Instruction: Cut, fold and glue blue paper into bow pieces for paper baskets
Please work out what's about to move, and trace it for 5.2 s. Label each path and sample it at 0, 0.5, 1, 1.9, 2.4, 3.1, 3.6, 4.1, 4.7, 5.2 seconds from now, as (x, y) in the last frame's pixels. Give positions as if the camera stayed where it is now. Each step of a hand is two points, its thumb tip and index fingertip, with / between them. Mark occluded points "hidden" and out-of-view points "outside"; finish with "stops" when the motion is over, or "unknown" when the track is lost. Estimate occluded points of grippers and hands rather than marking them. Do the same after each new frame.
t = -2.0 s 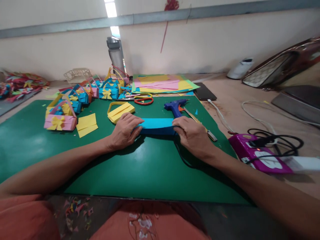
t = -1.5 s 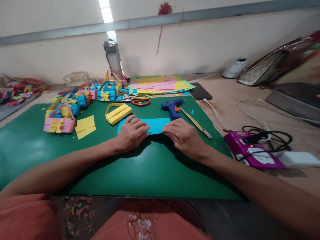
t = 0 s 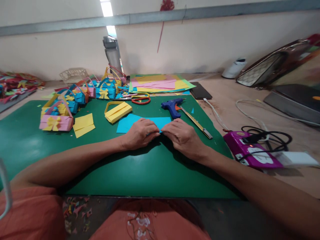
left hand: (160, 133)/(158, 134) (154, 126)/(153, 129) (154, 126)/(154, 131) (157, 131)/(157, 133) (156, 131)/(156, 134) (159, 135)/(156, 137) stops
right hand: (164, 131)/(160, 134) (169, 124)/(170, 114) (167, 128)/(164, 119) (166, 131)/(163, 132) (164, 133)/(161, 135) (161, 139)/(159, 140) stops

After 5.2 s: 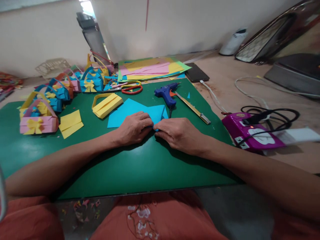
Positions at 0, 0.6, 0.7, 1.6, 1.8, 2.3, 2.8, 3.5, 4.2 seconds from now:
right hand: (156, 132)/(155, 131) (156, 132)/(155, 132) (156, 132)/(155, 132) (156, 132)/(155, 132) (156, 133)/(155, 131) (156, 132)/(156, 132) (156, 132)/(157, 133) (157, 129)/(158, 131) (159, 125)/(160, 127)

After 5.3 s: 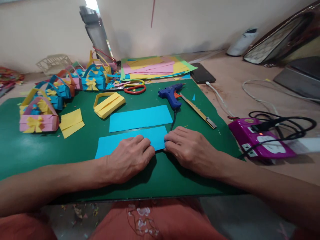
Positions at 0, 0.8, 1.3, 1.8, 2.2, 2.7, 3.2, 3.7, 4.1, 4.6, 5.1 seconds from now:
blue paper strip: (135, 135) (139, 141) (141, 143) (141, 142) (144, 144) (144, 149) (137, 160) (136, 160) (155, 149) (141, 146) (134, 143)
blue paper strip: (135, 134) (140, 140) (142, 142) (141, 141) (144, 143) (142, 147) (135, 159) (134, 159) (154, 141) (146, 132) (146, 100)
left hand: (148, 150)/(147, 154) (132, 146)/(128, 152) (130, 148)/(125, 151) (125, 142)/(113, 147) (123, 146)/(117, 149) (138, 166)/(136, 149) (160, 161)/(153, 150) (158, 158)/(154, 152) (151, 144)/(149, 148) (140, 123)/(140, 130) (124, 105)/(126, 114)
right hand: (166, 144)/(168, 149) (162, 143)/(168, 147) (161, 141)/(169, 147) (163, 138)/(171, 145) (167, 153)/(169, 147) (171, 148)/(173, 150) (172, 147)/(174, 150) (171, 148)/(172, 150) (168, 148)/(157, 132) (160, 140)/(164, 141) (173, 99)/(169, 103)

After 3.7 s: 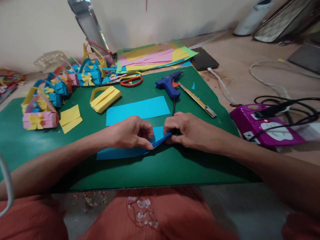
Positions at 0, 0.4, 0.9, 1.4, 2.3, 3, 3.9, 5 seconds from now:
blue paper strip: (133, 151) (152, 141) (137, 138) (130, 136) (118, 132) (142, 137) (140, 137) (133, 137)
blue paper strip: (133, 151) (152, 133) (141, 124) (140, 91) (138, 103) stops
left hand: (154, 148)/(150, 143) (146, 135)/(144, 139) (131, 113)/(131, 121) (103, 91)/(105, 101) (138, 139)/(138, 144) (124, 137)/(123, 144) (125, 140)/(124, 139) (138, 154)/(144, 147)
right hand: (168, 139)/(169, 141) (165, 139)/(153, 123) (157, 131)/(161, 132) (167, 87)/(164, 92) (153, 136)/(154, 139) (162, 132)/(161, 136) (164, 130)/(164, 132) unknown

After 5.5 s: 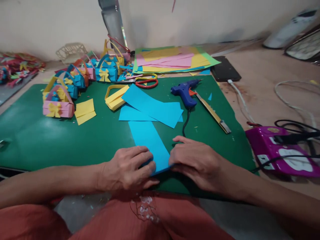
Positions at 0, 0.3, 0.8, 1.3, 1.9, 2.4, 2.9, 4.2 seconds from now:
blue paper strip: (150, 145) (150, 149) (153, 151) (149, 148) (139, 146) (135, 138) (133, 133) (136, 134)
left hand: (156, 174)/(155, 164) (148, 160)/(148, 137) (146, 157)/(148, 129) (150, 181)/(149, 131) (134, 142)/(134, 142) (147, 160)/(146, 153) (152, 147)/(145, 154) (150, 143)/(143, 151)
right hand: (172, 161)/(172, 169) (165, 154)/(158, 147) (165, 150)/(158, 137) (165, 144)/(158, 141) (166, 151)/(160, 151) (160, 154)/(164, 159) (161, 149)/(167, 153) (165, 160)/(162, 146)

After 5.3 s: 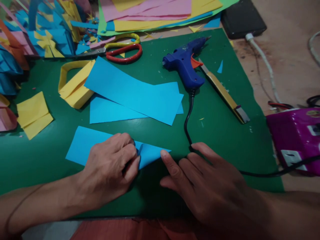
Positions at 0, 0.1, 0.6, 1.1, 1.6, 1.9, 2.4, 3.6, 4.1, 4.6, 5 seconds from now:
blue paper strip: (118, 141) (118, 141) (118, 141) (118, 141) (117, 141) (118, 140) (124, 144) (117, 140) (115, 141) (115, 144) (114, 154)
left hand: (137, 151)/(130, 163) (137, 151)/(130, 163) (137, 151)/(130, 163) (137, 151)/(130, 164) (137, 151)/(130, 162) (136, 151)/(132, 153) (134, 155)/(141, 149) (148, 213)/(151, 156) (150, 214)/(154, 157) (141, 205)/(145, 162) (115, 201)/(119, 180)
right hand: (164, 175)/(161, 152) (164, 175)/(161, 153) (163, 173)/(161, 151) (163, 173)/(160, 151) (164, 172)/(160, 149) (164, 170)/(160, 149) (164, 169)/(160, 150) (162, 174)/(158, 150) (163, 174)/(165, 148) (161, 170)/(166, 147) (160, 168)/(167, 146)

